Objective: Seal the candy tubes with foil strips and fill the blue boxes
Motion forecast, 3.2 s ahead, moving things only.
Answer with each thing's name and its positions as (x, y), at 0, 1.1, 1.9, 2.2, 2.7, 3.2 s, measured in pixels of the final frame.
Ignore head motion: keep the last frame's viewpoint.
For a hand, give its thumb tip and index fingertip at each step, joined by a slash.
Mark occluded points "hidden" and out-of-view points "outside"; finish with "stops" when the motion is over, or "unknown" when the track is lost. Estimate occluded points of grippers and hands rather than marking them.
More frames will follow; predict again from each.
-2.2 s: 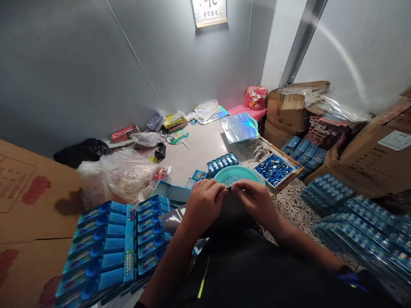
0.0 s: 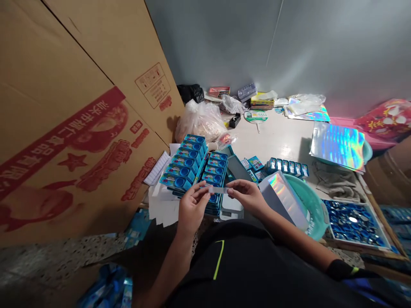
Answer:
holographic foil sticker sheet: (283, 198) (283, 198) (283, 198) (283, 198) (286, 191) (316, 198)
small foil strip: (218, 190) (208, 200) (212, 200) (212, 202) (215, 191) (215, 191)
left hand: (210, 191)/(205, 182) (206, 194)/(205, 197) (208, 197)/(208, 193) (203, 195)/(203, 189) (249, 210)/(257, 209) (295, 213)/(307, 216)
right hand: (227, 191)/(227, 188) (207, 205)/(209, 203) (216, 201)/(217, 189) (214, 201)/(223, 199) (297, 197)/(304, 190) (313, 204)/(308, 189)

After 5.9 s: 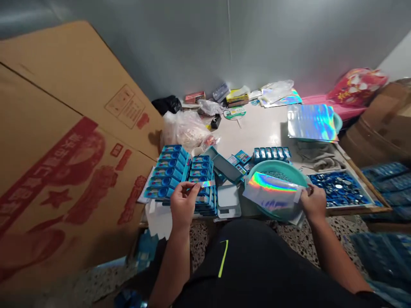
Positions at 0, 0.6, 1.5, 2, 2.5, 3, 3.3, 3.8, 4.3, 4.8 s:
small foil strip: (206, 184) (203, 186) (204, 179) (200, 182) (202, 189) (202, 191) (203, 191) (201, 190) (198, 190) (204, 190)
left hand: (199, 184)/(195, 186) (195, 186)/(192, 188) (210, 191)/(209, 182) (196, 181)/(200, 181) (196, 187)/(197, 187) (195, 188)/(198, 188) (190, 190)/(194, 184) (194, 192)/(195, 184) (194, 191)/(194, 184) (205, 193)/(201, 185)
right hand: (302, 186)/(303, 183) (208, 188)/(207, 185) (217, 184)/(201, 173) (204, 192)/(199, 176) (204, 191)/(204, 189) (208, 191)/(203, 177) (212, 196)/(204, 179) (210, 186)/(206, 170) (205, 187)/(201, 173) (203, 189)/(200, 178)

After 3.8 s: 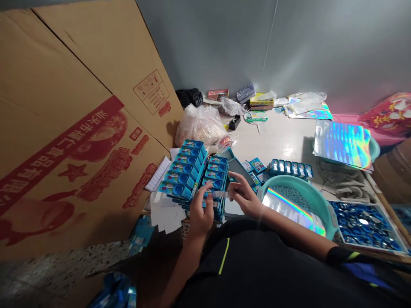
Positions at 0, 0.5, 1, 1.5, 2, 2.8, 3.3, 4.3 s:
holographic foil sticker sheet: (294, 212) (294, 212) (294, 212) (294, 212) (294, 212) (295, 204) (290, 208) (366, 221)
left hand: (211, 194)/(212, 185) (211, 193)/(211, 185) (222, 198)/(217, 187) (209, 189)/(213, 182) (208, 190)/(210, 179) (228, 197)/(234, 192) (227, 187)/(226, 179) (324, 196)/(344, 200)
right hand: (230, 192)/(227, 173) (224, 192)/(222, 175) (220, 193)/(219, 179) (220, 193)/(218, 183) (220, 194)/(217, 185) (288, 200)/(281, 192) (297, 220)/(301, 199) (358, 219)/(342, 215)

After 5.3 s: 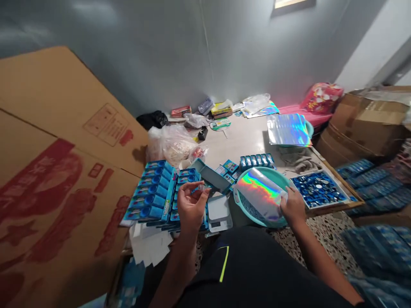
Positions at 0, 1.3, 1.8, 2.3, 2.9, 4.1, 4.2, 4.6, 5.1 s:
small foil strip: (203, 187) (189, 194) (190, 197) (183, 202) (192, 198) (193, 197) (193, 196) (191, 197) hidden
left hand: (209, 190)/(194, 186) (179, 191)/(177, 185) (176, 191)/(179, 185) (171, 198)/(176, 186) (193, 202)/(189, 191) (183, 194)/(183, 186) (183, 194)/(183, 187) (181, 194)/(181, 184) (195, 195)/(198, 187)
right hand: (279, 193)/(280, 188) (195, 192)/(198, 184) (202, 187)/(199, 184) (189, 203)/(183, 205) (190, 192)/(193, 193) (198, 198)/(205, 195) (197, 198)/(205, 196) (197, 200)/(203, 199) (280, 191)/(280, 186)

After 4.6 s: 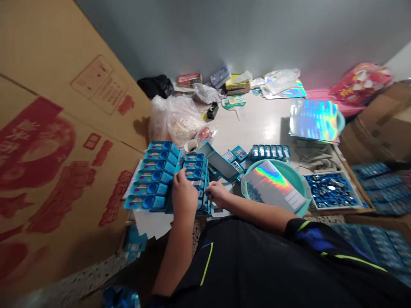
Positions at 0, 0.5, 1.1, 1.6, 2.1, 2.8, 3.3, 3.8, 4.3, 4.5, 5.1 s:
holographic foil sticker sheet: (275, 187) (273, 184) (285, 184) (295, 189) (291, 200) (301, 206) (287, 200) (288, 199) (282, 186) (285, 184) (290, 197)
left hand: (188, 182)/(188, 170) (205, 187)/(211, 180) (297, 184)/(311, 183) (307, 189)/(316, 190) (307, 194)/(308, 186) (292, 182)/(285, 181) (291, 188)/(279, 190) (287, 188)/(300, 186) (284, 186)/(285, 185) (282, 184)/(281, 184) (284, 190)/(295, 185)
right hand: (204, 188)/(211, 188) (294, 189)/(294, 184) (307, 193)/(302, 189) (325, 195)/(317, 193) (324, 197)/(317, 197) (341, 209)/(330, 210) (314, 198)/(317, 185) (294, 190)/(289, 186) (290, 188)/(288, 189) (299, 189)/(294, 189) (310, 190)/(301, 197)

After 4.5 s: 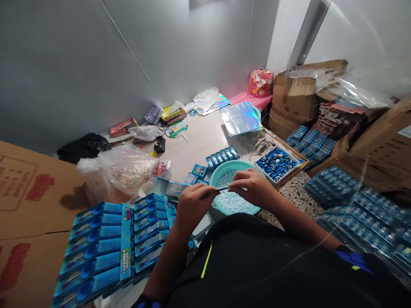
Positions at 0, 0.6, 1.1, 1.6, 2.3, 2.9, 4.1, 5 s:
holographic foil sticker sheet: (220, 190) (225, 200) (220, 189) (211, 188) (218, 188) (214, 201) (211, 195) (210, 190)
left hand: (217, 192)/(218, 192) (220, 196)/(223, 188) (218, 190)/(219, 192) (206, 191)/(205, 188) (217, 189)/(220, 186) (211, 197)/(209, 187) (211, 199)/(208, 191) (186, 198)/(188, 186)
right hand: (228, 189)/(228, 191) (232, 186)/(232, 194) (227, 187)/(220, 190) (234, 180)/(230, 186) (233, 182)/(229, 188) (222, 186)/(221, 192) (224, 188)/(220, 193) (239, 184)/(235, 186)

